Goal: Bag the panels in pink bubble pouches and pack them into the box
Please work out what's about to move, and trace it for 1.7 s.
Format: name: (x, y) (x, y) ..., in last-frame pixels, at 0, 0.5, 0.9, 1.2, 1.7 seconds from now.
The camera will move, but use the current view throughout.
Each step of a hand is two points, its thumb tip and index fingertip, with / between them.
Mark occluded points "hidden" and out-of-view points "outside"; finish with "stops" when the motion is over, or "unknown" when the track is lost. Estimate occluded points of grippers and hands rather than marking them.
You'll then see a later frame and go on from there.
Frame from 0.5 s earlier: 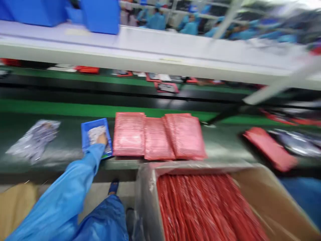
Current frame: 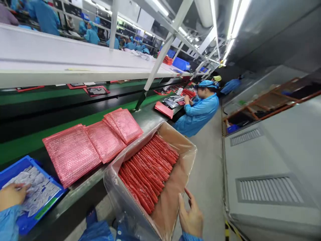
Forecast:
small white desiccant packets: hidden (72, 172) (157, 172) (160, 169) (155, 175)
left hand: (33, 176)/(22, 187) (91, 169)/(88, 170) (159, 172)/(156, 169) (161, 168)/(155, 166) (158, 172)/(153, 172)
right hand: (179, 193)/(182, 188) (147, 182)/(146, 173) (162, 166)/(151, 168) (167, 165)/(158, 165) (155, 169)/(154, 170)

